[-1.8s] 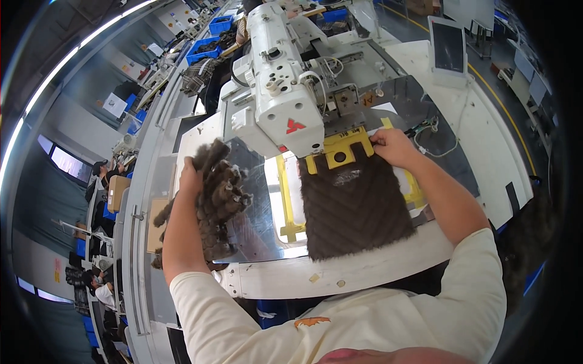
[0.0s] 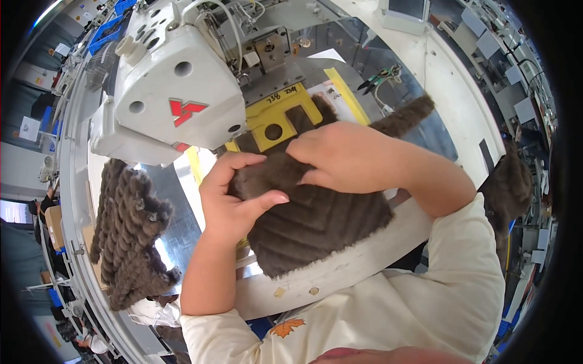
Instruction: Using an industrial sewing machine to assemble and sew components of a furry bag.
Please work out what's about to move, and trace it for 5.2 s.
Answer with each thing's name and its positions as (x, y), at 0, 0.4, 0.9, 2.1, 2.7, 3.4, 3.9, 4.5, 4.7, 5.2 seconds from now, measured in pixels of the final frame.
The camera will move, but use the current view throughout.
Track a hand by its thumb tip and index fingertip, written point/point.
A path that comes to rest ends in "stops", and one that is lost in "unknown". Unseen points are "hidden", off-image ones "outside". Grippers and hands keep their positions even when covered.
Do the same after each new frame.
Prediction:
long brown fur handle strip: (314, 159) (302, 167) (298, 184) (316, 202) (304, 191) (297, 195) (299, 187) (292, 189) (291, 193) (287, 196)
left hand: (291, 199)/(265, 163) (283, 203)/(261, 174) (268, 195)/(260, 179) (289, 172)/(287, 176) (244, 187)/(252, 161) (246, 171)/(248, 164) (245, 167)/(248, 156) (245, 171)/(249, 156) (245, 169)/(247, 158) (243, 170)/(245, 159)
right hand: (306, 183)/(309, 162) (299, 186)/(303, 173) (295, 215)/(305, 194) (280, 165)/(286, 162) (256, 140)/(246, 121) (253, 135)/(257, 123) (258, 126)/(264, 120) (280, 151)/(260, 148) (279, 149)/(259, 146) (279, 154)/(268, 152)

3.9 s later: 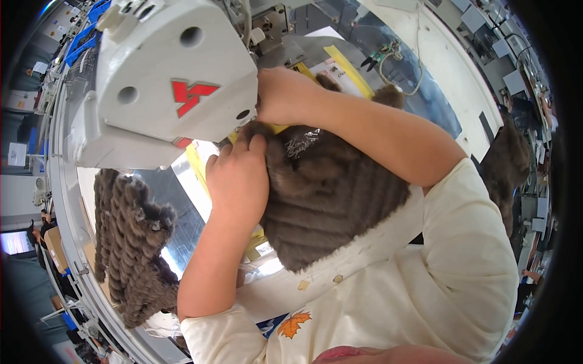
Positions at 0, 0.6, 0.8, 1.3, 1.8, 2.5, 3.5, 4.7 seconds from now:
long brown fur handle strip: (310, 173) (304, 176) (304, 180) (300, 184) (296, 186) (310, 184) (313, 168) (282, 170)
left hand: (249, 158)/(252, 146) (250, 163)/(252, 146) (251, 160)/(251, 148) (248, 162)/(249, 150) (245, 168)/(248, 149) (262, 197)/(267, 143) (270, 187)/(264, 133) (259, 186)/(238, 136)
right hand: (258, 113)/(264, 106) (287, 136)/(263, 136) (286, 135)/(262, 134) (285, 140)/(272, 140) (280, 140)/(277, 141) (280, 134)/(271, 136) (284, 104)/(258, 114) (283, 134)/(256, 138)

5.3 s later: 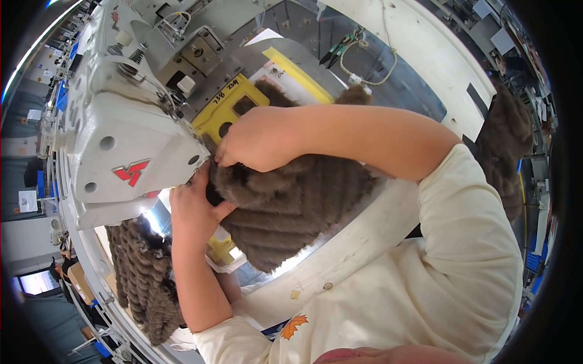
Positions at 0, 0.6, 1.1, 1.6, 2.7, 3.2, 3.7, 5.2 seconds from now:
long brown fur handle strip: (255, 185) (264, 197) (270, 199) (265, 187) (267, 196) (283, 219) (280, 210) (239, 230)
left hand: (233, 204)/(206, 162) (234, 212)/(210, 166) (238, 214)/(216, 166) (251, 204)/(221, 165) (268, 219)/(247, 207) (298, 242)/(272, 213) (295, 227)/(264, 203) (238, 228)/(234, 210)
right hand: (247, 158)/(229, 163) (253, 169)/(244, 171) (254, 184)/(258, 173) (293, 191)/(283, 175) (318, 176)/(312, 168) (327, 195)/(320, 179) (323, 184)/(329, 172) (343, 45)/(331, 35)

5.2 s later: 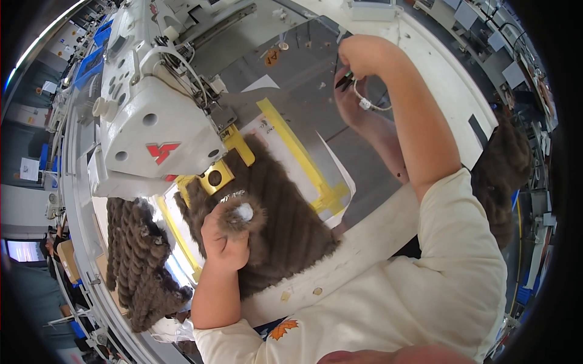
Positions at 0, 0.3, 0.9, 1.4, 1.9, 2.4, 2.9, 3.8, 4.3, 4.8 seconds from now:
long brown fur handle strip: (242, 227) (238, 226) (237, 224) (240, 229) (246, 226) (249, 218) (251, 210) (268, 224) (263, 219) (264, 220)
green thread snips: (348, 78) (318, 59) (295, 162) (277, 201) (296, 187) (305, 114) (308, 81) stops
left hand: (241, 225)/(240, 209) (248, 231)/(237, 204) (242, 230)/(231, 198) (256, 230)/(243, 203) (252, 229)/(246, 206) (255, 218)/(250, 199) (262, 203)/(257, 205) (242, 198)/(242, 175) (240, 187)/(240, 177) (237, 182)/(238, 181)
right hand: (356, 73)/(345, 63) (333, 69)/(335, 61) (268, 181)/(287, 164) (269, 208)/(287, 189) (280, 203)/(298, 179) (272, 136)/(284, 117) (263, 204)/(258, 177) (239, 155)/(238, 136) (242, 154)/(247, 143) (240, 148)/(244, 139)

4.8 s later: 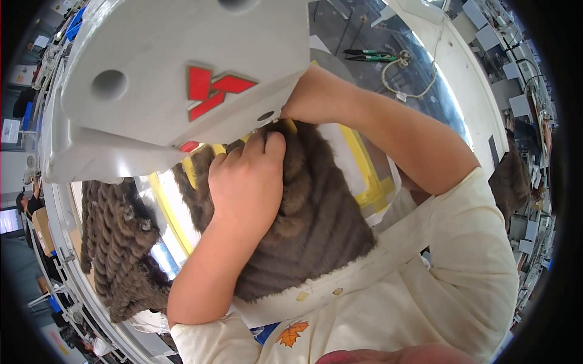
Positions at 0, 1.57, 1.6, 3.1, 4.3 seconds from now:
long brown fur handle strip: (290, 207) (287, 210) (288, 210) (314, 205) (294, 203)
left hand: (263, 157)/(267, 157) (263, 158)/(266, 150) (263, 158)/(266, 149) (281, 181)/(285, 140) (255, 170)/(259, 140)
right hand: (268, 114)/(273, 104) (298, 139)/(288, 133) (299, 139)/(289, 134) (312, 106)/(286, 109) (311, 119)/(284, 117)

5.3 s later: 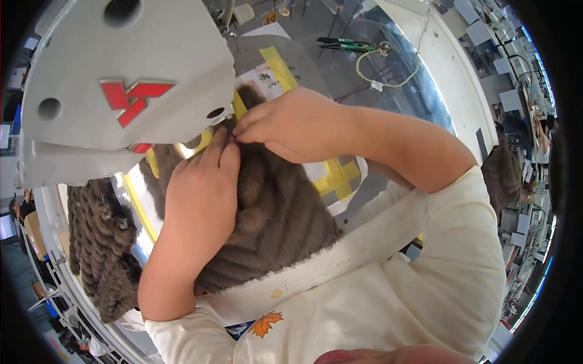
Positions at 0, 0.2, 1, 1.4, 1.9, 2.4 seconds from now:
long brown fur handle strip: (250, 211) (257, 220) (261, 216) (266, 205) (302, 164) (298, 168)
brown fur bag panel with silver logo: (252, 209) (252, 209) (252, 209) (252, 209) (298, 196) (294, 193)
left hand: (221, 183)/(228, 150) (226, 194)/(234, 159) (235, 200)/(242, 152) (246, 199)/(246, 146) (305, 200)/(274, 189) (302, 208)/(265, 200)
right hand: (268, 140)/(244, 139) (271, 149)/(253, 148) (271, 144)/(257, 144) (274, 138)/(266, 136) (317, 121)/(302, 106) (328, 148)/(326, 134)

